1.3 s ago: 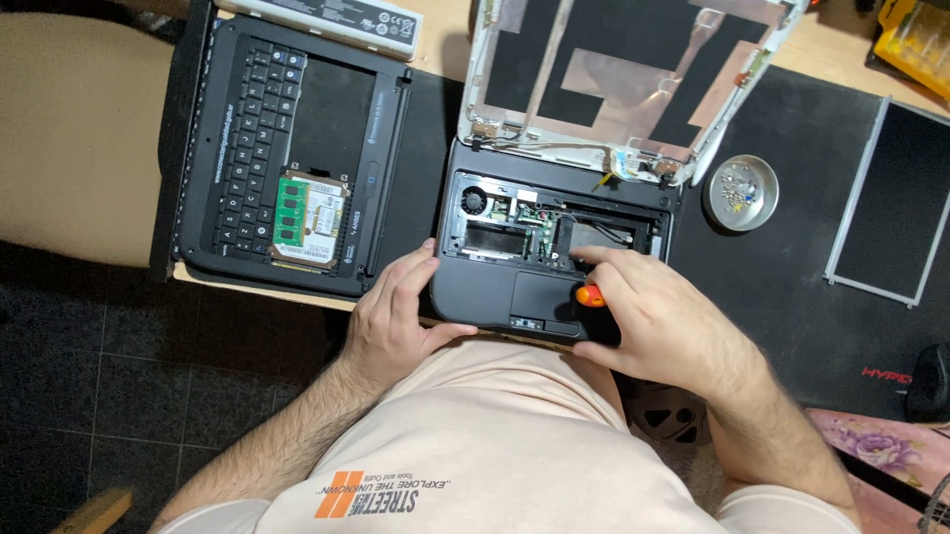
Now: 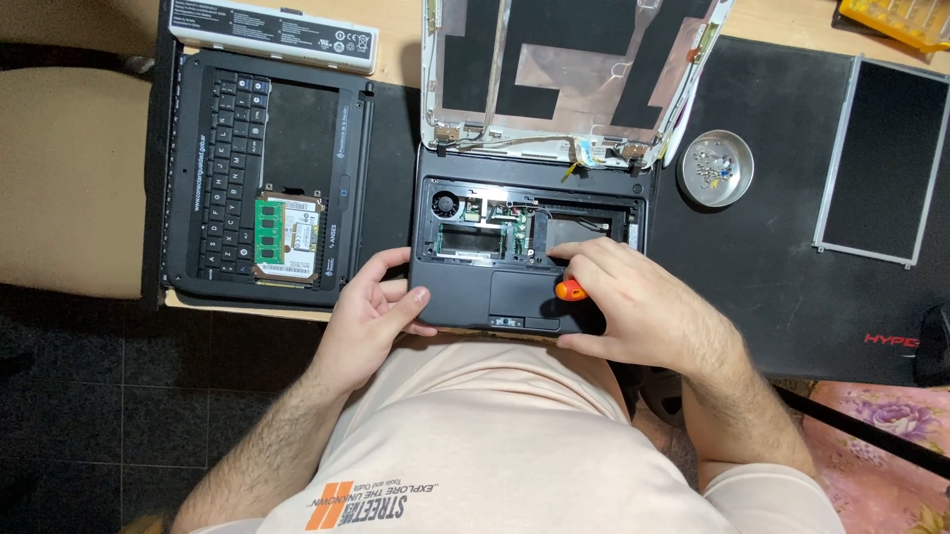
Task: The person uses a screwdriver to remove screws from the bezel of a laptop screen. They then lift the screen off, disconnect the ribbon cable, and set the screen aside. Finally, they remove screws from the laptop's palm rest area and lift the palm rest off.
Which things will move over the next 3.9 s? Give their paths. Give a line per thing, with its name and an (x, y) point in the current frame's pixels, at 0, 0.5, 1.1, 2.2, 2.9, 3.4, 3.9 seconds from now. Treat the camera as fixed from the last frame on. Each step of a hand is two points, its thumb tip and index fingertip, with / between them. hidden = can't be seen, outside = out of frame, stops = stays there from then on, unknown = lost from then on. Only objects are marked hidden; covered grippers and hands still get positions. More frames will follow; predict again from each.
orange-handled screwdriver: (572, 289) (567, 221) (570, 200) (739, 279) (736, 278) (754, 318) (766, 285)
black laptop palm rest: (530, 248) (529, 247) (530, 246) (564, 249) (565, 227) (561, 310) (591, 226)
left hand: (422, 293)/(422, 255) (418, 292)/(420, 257) (420, 294)/(422, 258) (439, 297)/(439, 255) (425, 277)/(429, 251) (434, 255)/(440, 263) (443, 276)/(439, 252)
right hand: (557, 340)/(570, 290) (553, 236)/(567, 223) (560, 222)/(567, 213) (693, 272)/(731, 272) (674, 279)/(726, 279) (686, 302)/(728, 310) (699, 277)/(759, 286)

